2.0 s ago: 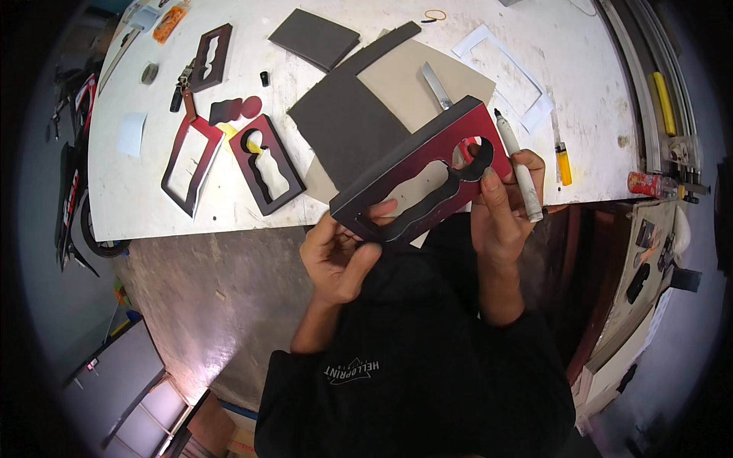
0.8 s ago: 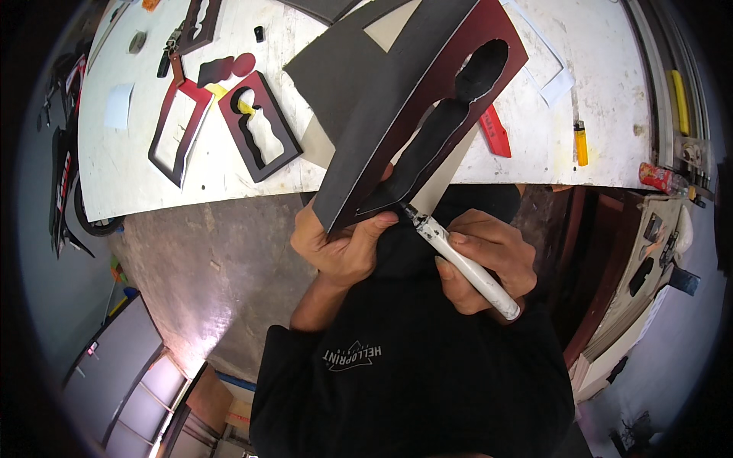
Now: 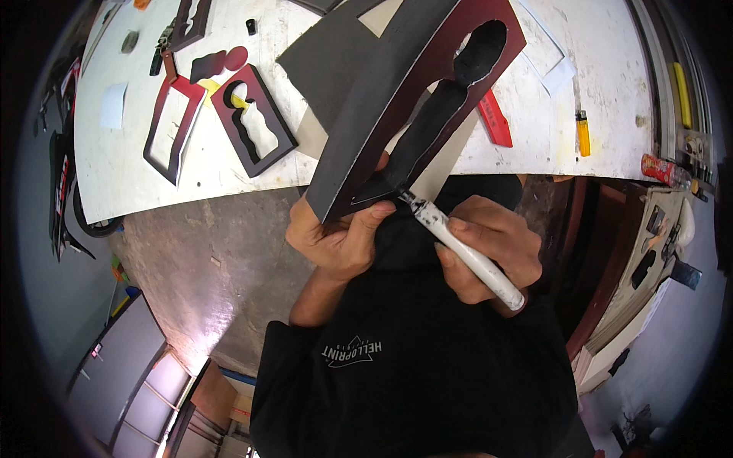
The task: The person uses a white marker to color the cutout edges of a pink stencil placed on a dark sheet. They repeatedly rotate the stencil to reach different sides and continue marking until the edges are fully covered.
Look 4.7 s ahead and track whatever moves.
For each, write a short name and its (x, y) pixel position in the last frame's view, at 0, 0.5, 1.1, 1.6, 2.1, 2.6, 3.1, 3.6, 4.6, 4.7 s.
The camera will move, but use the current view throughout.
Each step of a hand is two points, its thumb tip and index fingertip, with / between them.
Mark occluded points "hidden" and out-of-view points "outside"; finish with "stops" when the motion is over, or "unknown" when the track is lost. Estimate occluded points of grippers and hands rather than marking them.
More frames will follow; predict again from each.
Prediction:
white marker with black tip: (464, 250) (471, 244) (472, 238) (479, 236) (481, 225) (476, 232) (492, 210) (473, 198) (449, 226) (479, 193)
left hand: (391, 209)/(347, 150) (393, 201)/(358, 154) (395, 197)/(357, 151) (392, 196)/(355, 150) (397, 192)/(363, 163) (393, 188)/(362, 162) (384, 187)/(350, 138) (383, 188)/(356, 138) (376, 181)/(354, 137) (377, 180)/(356, 137)
right hand: (439, 242)/(455, 215) (444, 235)/(460, 208) (447, 230)/(458, 203) (449, 228)/(463, 199) (454, 218)/(467, 190) (450, 226)/(461, 195) (436, 272)/(448, 209) (405, 252)/(430, 199) (397, 249)/(420, 218) (413, 217)/(437, 186)

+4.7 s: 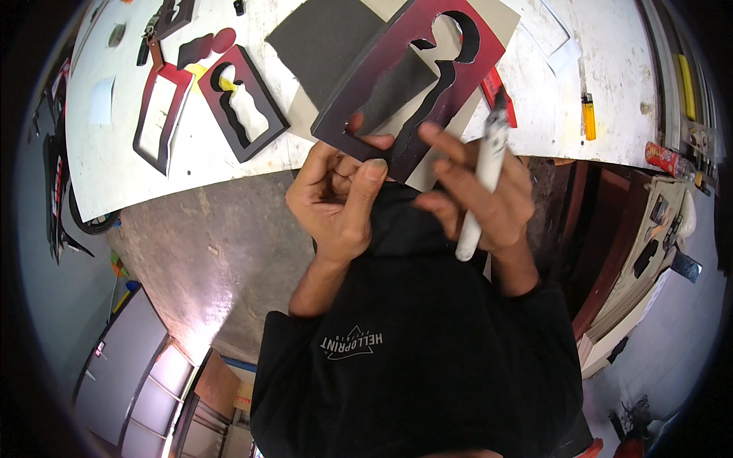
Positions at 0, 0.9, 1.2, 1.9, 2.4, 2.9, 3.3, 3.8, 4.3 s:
red and black foam stencil with cutout: (409, 82) (439, 90) (449, 95) stops
white marker with black tip: (487, 175) (546, 214) (508, 226) (523, 207) (528, 204) (523, 208) (531, 200) (537, 190) (545, 185)
left hand: (374, 161)/(350, 115) (414, 171)/(378, 140) (415, 173)/(382, 142) (412, 172)/(383, 142) (412, 173)/(381, 144) stops
right hand: (414, 201)/(441, 167) (512, 207)/(530, 164) (469, 195)/(483, 169) (475, 180)/(491, 147) (483, 173)/(498, 143) (484, 172)/(495, 143) (488, 167)/(503, 134) (498, 155)/(512, 134) (505, 149)/(518, 128)

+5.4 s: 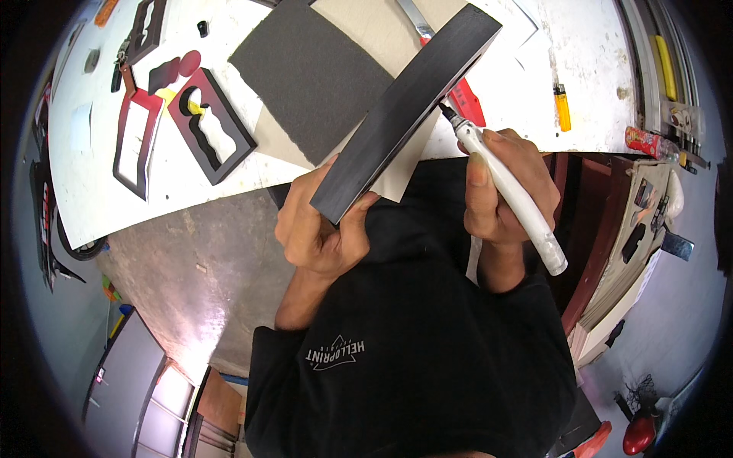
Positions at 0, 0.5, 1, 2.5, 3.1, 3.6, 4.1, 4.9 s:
white marker with black tip: (508, 187) (507, 186) (520, 183) (509, 169) (525, 199) (506, 198) (519, 190) (545, 184)
left hand: (376, 189)/(341, 166) (377, 190)/(341, 165) (372, 188)/(343, 165) (378, 194)/(343, 162) (373, 196)/(341, 159) (381, 194)/(348, 169) (371, 196)/(342, 154) (360, 186)/(337, 142)
right hand: (467, 154)/(484, 133) (463, 153)/(478, 131) (489, 177)/(509, 145) (466, 163)/(493, 130) (500, 236)/(519, 155) (483, 176)/(482, 147) (465, 182)/(493, 150) (550, 225)/(559, 145)

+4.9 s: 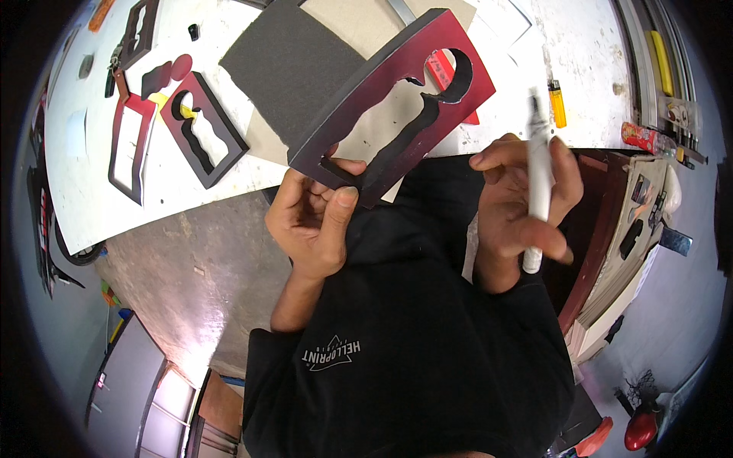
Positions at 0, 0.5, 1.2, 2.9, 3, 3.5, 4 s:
red and black foam stencil with cutout: (394, 110) (389, 109) (397, 120) (351, 100) stops
white marker with black tip: (538, 183) (488, 203) (559, 175) (479, 210) stops
left hand: (350, 188)/(327, 145) (352, 190)/(330, 150) (341, 190)/(326, 143) (355, 175)/(327, 128) (354, 176)/(327, 128) (350, 173)/(332, 136) (351, 174)/(322, 128)
right hand: (544, 225)/(552, 143) (489, 214)/(452, 152) (562, 183)/(573, 120) (429, 186)/(438, 168) (429, 186)/(439, 169) (428, 187)/(440, 167) (426, 188)/(433, 171)

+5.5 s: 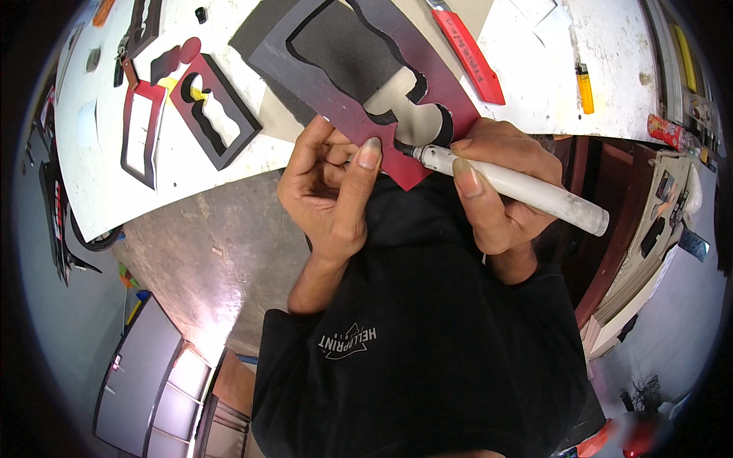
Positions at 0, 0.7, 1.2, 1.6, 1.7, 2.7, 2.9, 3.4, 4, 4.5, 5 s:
red and black foam stencil with cutout: (364, 73) (368, 73) (365, 75) (372, 76) (376, 76) (398, 96) (414, 97) (421, 98) stops
white marker with black tip: (504, 183) (503, 186) (470, 189) (476, 189) (474, 188) (501, 231) (498, 212) (487, 201) (488, 203) (497, 204) (502, 205)
left hand: (367, 150)/(334, 103) (371, 146)/(337, 98) (373, 148)/(339, 101) (375, 146)/(341, 99) (373, 146)/(342, 99) (362, 144)/(338, 97) (363, 143)/(344, 97) (365, 146)/(348, 105) stops
right hand: (457, 164)/(463, 149) (476, 187)/(496, 137) (432, 178)/(438, 148) (440, 181)/(441, 146) (445, 187)/(447, 145) (466, 250)/(475, 176) (467, 204)/(477, 172) (440, 190)/(452, 170) (441, 191)/(453, 177) (446, 192)/(458, 180) (451, 191)/(466, 187)

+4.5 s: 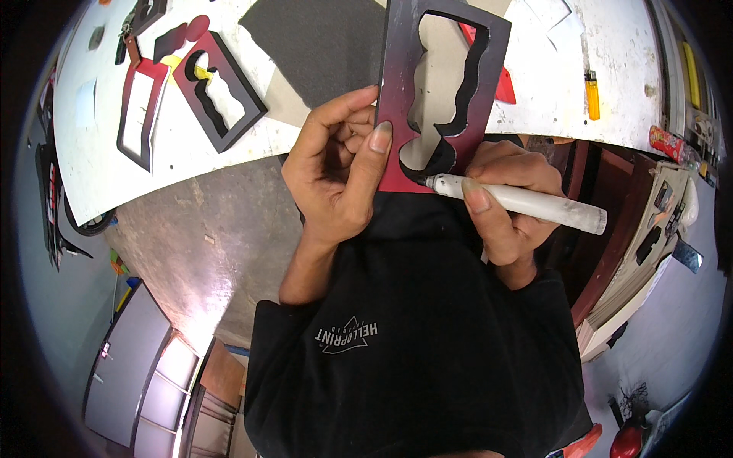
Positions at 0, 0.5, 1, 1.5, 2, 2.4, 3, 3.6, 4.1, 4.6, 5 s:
red and black foam stencil with cutout: (441, 89) (443, 93) (421, 78) (357, 81) (366, 69) (366, 63) (364, 62) (395, 71) (395, 72) (398, 73) (402, 73)
white marker with black tip: (513, 199) (517, 201) (559, 207) (480, 215) (482, 211) (484, 204) (490, 201) (530, 196) (515, 204) stops
left hand: (380, 132)/(366, 86) (381, 133)/(368, 87) (381, 136)/(343, 81) (392, 161)/(349, 116) (393, 153)/(347, 112) (390, 153)/(345, 112) (389, 147)/(347, 103) (384, 135)/(342, 86) (395, 138)/(354, 89) stops
right hand: (463, 185)/(475, 174) (468, 184)/(482, 181) (526, 227)/(538, 173) (425, 212)/(442, 193) (437, 202)/(449, 184) (430, 199)/(449, 177) (450, 202)/(465, 169) (492, 174)/(511, 147) (478, 162)/(488, 145) (472, 164)/(480, 149) (467, 167)/(475, 155)

